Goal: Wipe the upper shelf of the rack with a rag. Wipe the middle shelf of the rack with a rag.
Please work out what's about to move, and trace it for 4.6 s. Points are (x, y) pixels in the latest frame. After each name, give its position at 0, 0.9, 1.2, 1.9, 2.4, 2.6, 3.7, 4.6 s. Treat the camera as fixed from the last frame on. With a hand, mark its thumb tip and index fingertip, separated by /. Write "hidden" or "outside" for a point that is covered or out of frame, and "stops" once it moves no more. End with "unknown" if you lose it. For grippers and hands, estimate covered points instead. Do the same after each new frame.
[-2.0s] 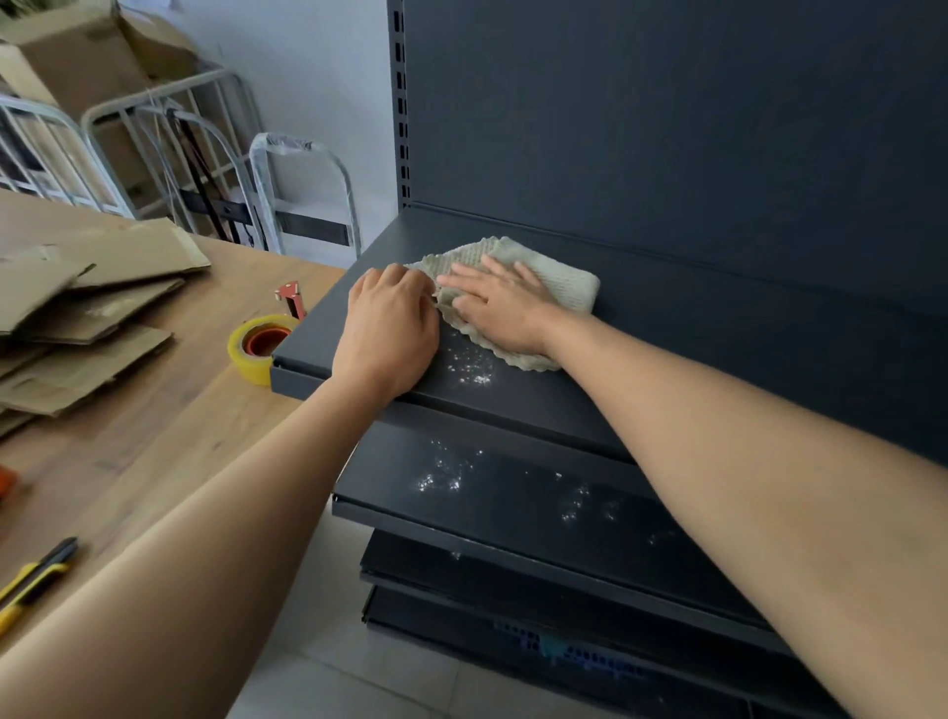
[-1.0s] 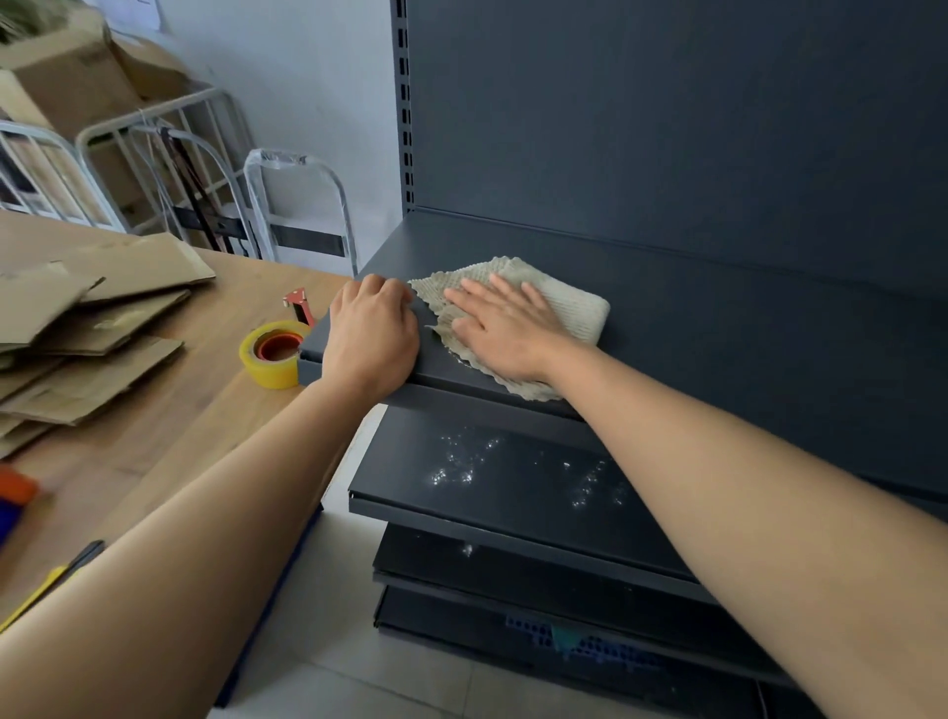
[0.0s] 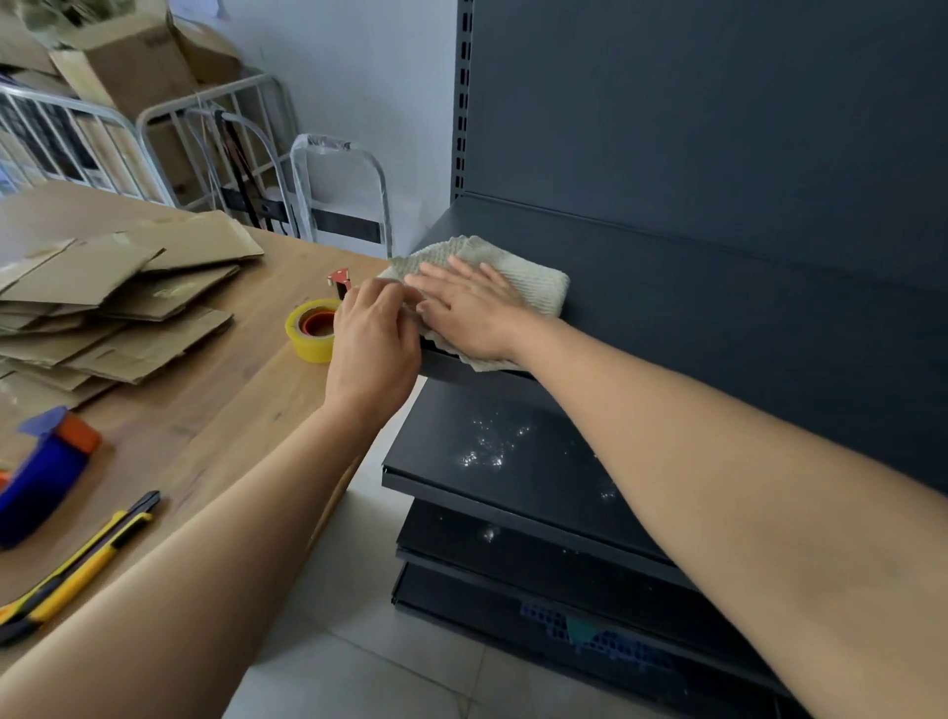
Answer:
beige cleaning rag: (481, 297) (603, 348) (461, 316) (679, 409) (743, 553) (656, 537) (451, 456) (503, 444)
left hand: (400, 312)/(413, 304) (636, 353)/(616, 312) (485, 317)/(474, 289) (720, 427)/(687, 379) (741, 588)/(733, 542) (662, 567)/(649, 516) (481, 446)/(468, 411) (540, 439)/(525, 409)
right hand: (420, 296)/(406, 270) (714, 315)/(701, 317) (613, 315)/(614, 343) (860, 406)/(840, 353) (919, 556)/(862, 528) (793, 553)/(762, 527) (546, 501)/(552, 465) (587, 492)/(595, 449)

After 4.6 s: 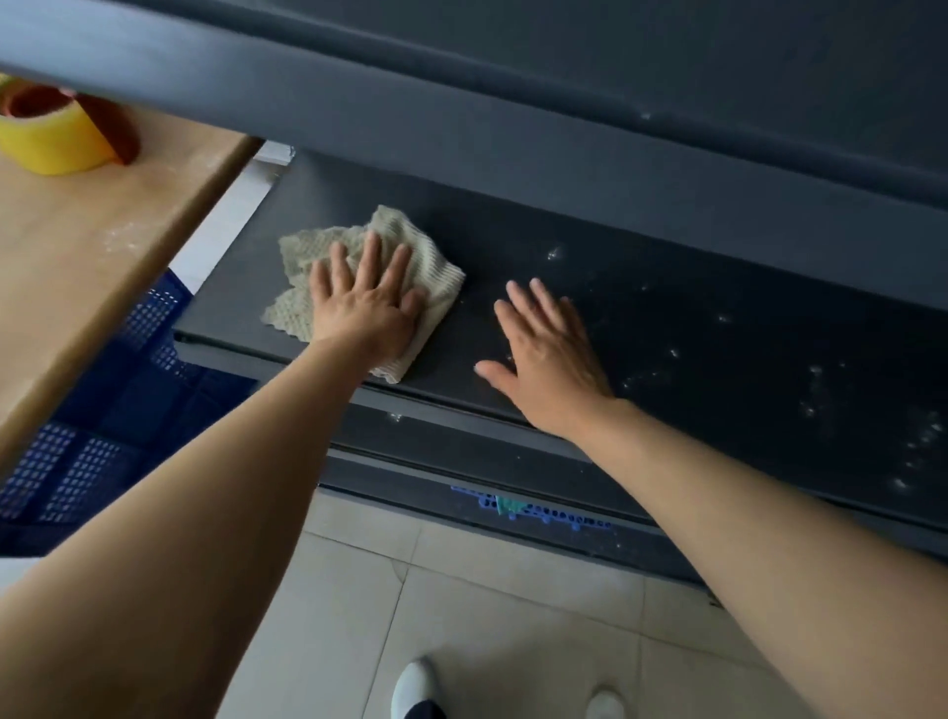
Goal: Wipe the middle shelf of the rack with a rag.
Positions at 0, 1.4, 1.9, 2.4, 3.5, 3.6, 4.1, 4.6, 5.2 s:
beige cleaning rag: (367, 292) (525, 291) (684, 356) (634, 390) (730, 417) (688, 399) (765, 384) (865, 430) (782, 429)
left hand: (421, 281)/(402, 238) (582, 290)/(556, 247) (745, 372)/(732, 320) (695, 401)/(675, 344) (797, 434)/(771, 370) (756, 413)/(725, 353) (834, 394)/(801, 338) (936, 452)/(902, 391) (851, 440)/(810, 379)
right hand: (481, 352)/(500, 291) (668, 387)/(685, 341) (749, 433)/(776, 380) (729, 455)/(748, 408) (848, 487)/(870, 426) (853, 489)/(878, 425) (921, 481)/outside outside (943, 503)/outside

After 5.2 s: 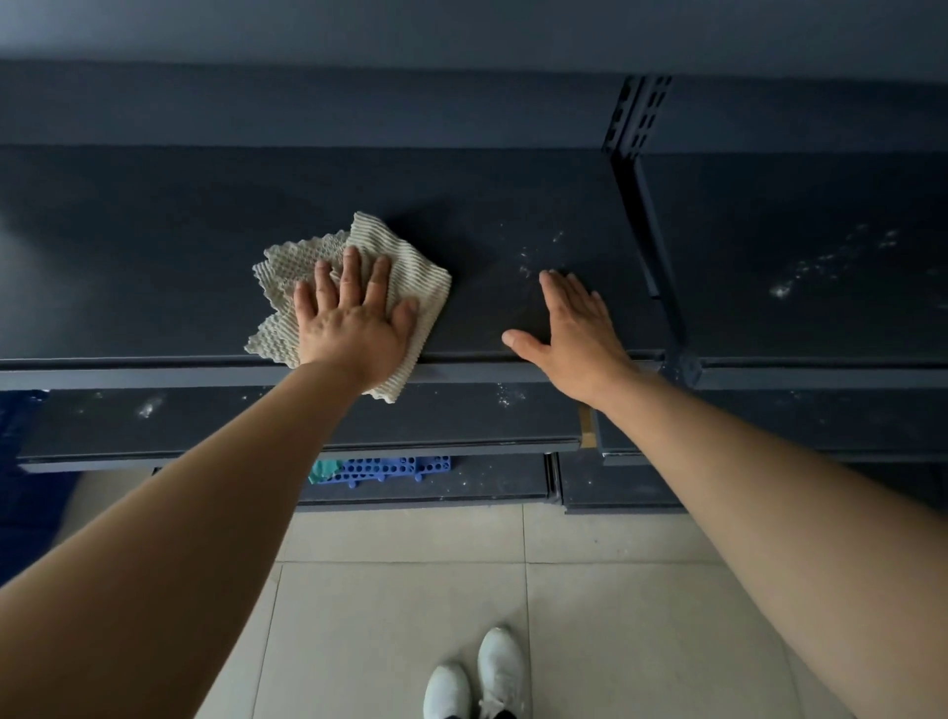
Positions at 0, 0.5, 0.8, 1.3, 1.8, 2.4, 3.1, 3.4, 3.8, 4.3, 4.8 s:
beige cleaning rag: (351, 302) (432, 285) (442, 251) (527, 250) (431, 307) (599, 304) (742, 305) (776, 305) (716, 296) (796, 294) (732, 258)
left hand: (410, 295)/(379, 249) (488, 282)/(460, 237) (499, 245)/(468, 206) (583, 248)/(561, 208) (489, 298)/(454, 255) (644, 308)/(628, 268) (824, 300)/(790, 253) (861, 305)/(823, 255) (788, 286)/(741, 243) (888, 298)/(845, 248) (811, 246)/(758, 207)
right hand: (504, 329)/(546, 265) (552, 323)/(606, 257) (570, 324)/(620, 244) (602, 332)/(632, 252) (634, 339)/(642, 289) (737, 351)/(741, 297) (874, 337)/(885, 284) (893, 342)/(903, 287) (894, 342)/(904, 288) (889, 344)/(896, 291) (921, 308)/(914, 279)

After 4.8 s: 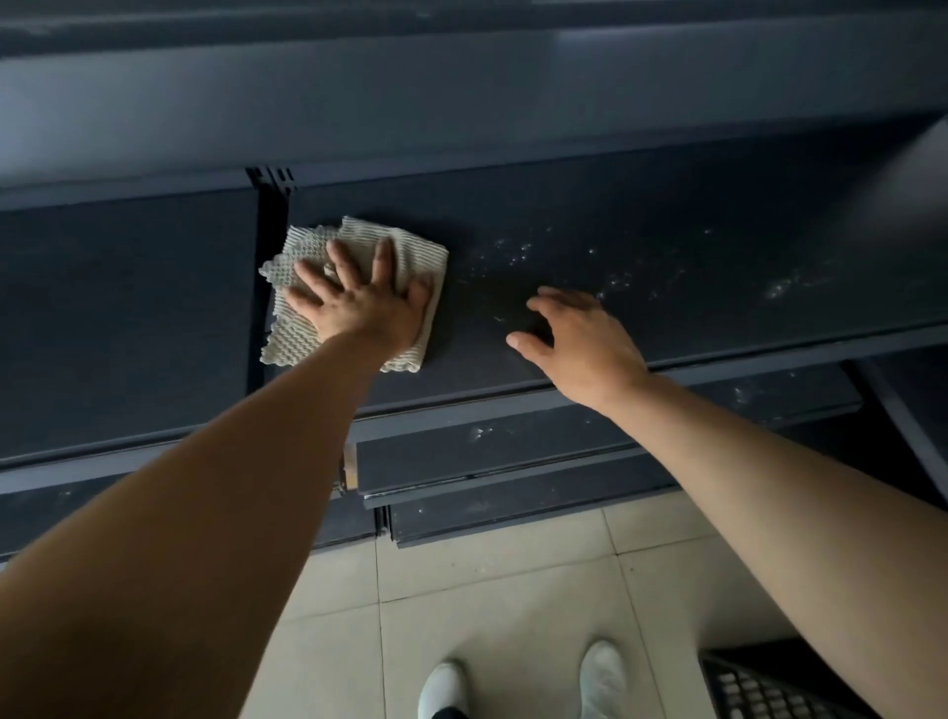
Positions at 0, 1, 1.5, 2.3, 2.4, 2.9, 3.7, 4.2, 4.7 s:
beige cleaning rag: (355, 293) (444, 311) (486, 316) (623, 304) (596, 309) (604, 302) (660, 235) (719, 265) (714, 281)
left hand: (425, 272)/(384, 235) (507, 304)/(483, 258) (561, 298)/(513, 257) (693, 298)/(654, 253) (665, 299)/(623, 254) (683, 290)/(630, 249) (731, 220)/(687, 185) (787, 262)/(744, 219) (785, 266)/(728, 227)
right hand: (510, 328)/(528, 293) (603, 309)/(618, 257) (689, 302)/(707, 248) (751, 317)/(776, 263) (753, 316)/(777, 264) (753, 316)/(778, 261) (805, 296)/(832, 205) (847, 302)/(863, 230) (866, 305)/(878, 238)

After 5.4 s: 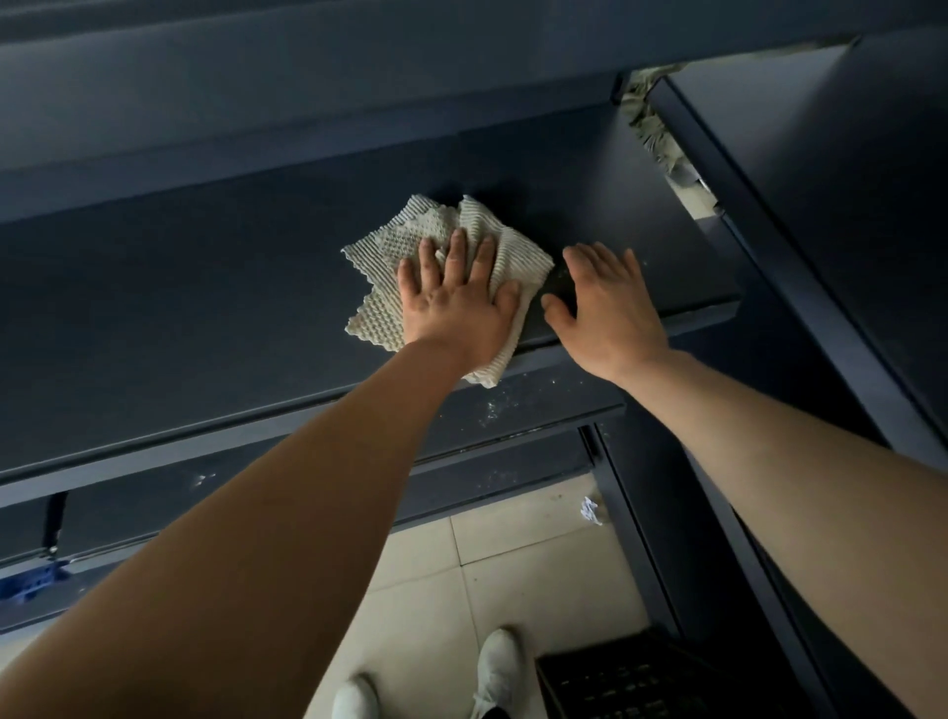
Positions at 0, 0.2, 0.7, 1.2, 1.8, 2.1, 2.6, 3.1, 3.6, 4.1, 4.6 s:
beige cleaning rag: (446, 285) (389, 283) (513, 229) (587, 251) (484, 285) (601, 260) (650, 263) (548, 292) (592, 294) (411, 331) (292, 400)
left hand: (513, 278)/(487, 229) (454, 267)/(422, 226) (580, 220)/(553, 178) (655, 254)/(642, 205) (558, 278)/(527, 230) (675, 258)/(651, 207) (682, 266)/(681, 218) (446, 284)/(435, 253) (448, 284)/(437, 255) (292, 360)/(298, 334) (137, 442)/(170, 414)
right hand: (546, 293)/(569, 241) (540, 287)/(565, 235) (641, 247)/(649, 212) (692, 271)/(693, 239) (664, 270)/(681, 230) (738, 289)/(739, 240) (691, 258)/(715, 211) (492, 297)/(507, 251) (547, 291)/(568, 248) (360, 346)/(387, 297) (265, 445)/(265, 398)

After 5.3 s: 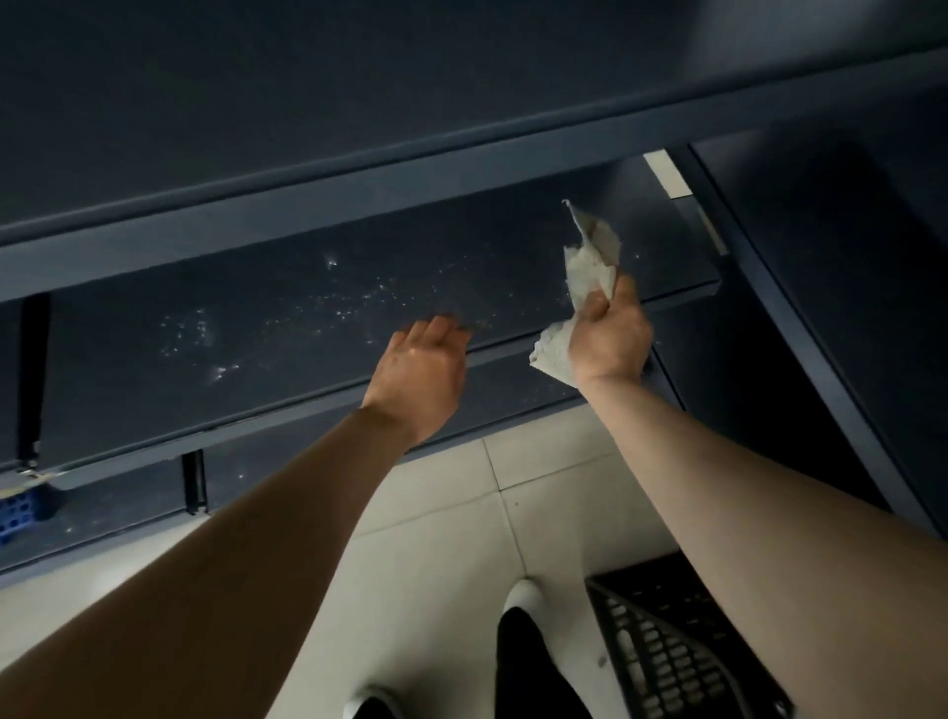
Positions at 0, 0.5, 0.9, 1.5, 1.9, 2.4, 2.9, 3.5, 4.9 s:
beige cleaning rag: (582, 293) (533, 298) (550, 285) (555, 279) (614, 258) (672, 245) (567, 248) (466, 294) (346, 290)
left hand: (449, 353)/(464, 323) (465, 300)/(463, 272) (495, 287)/(489, 262) (496, 291)/(489, 278) (539, 274)/(526, 261) (553, 269)/(542, 259) (493, 285)/(491, 278) (370, 325)/(369, 318) (283, 328)/(280, 323)
right hand: (605, 289)/(613, 270) (516, 271)/(534, 242) (501, 269)/(520, 240) (517, 267)/(534, 236) (582, 245)/(600, 219) (650, 229)/(668, 211) (533, 240)/(542, 211) (434, 289)/(436, 256) (303, 295)/(294, 268)

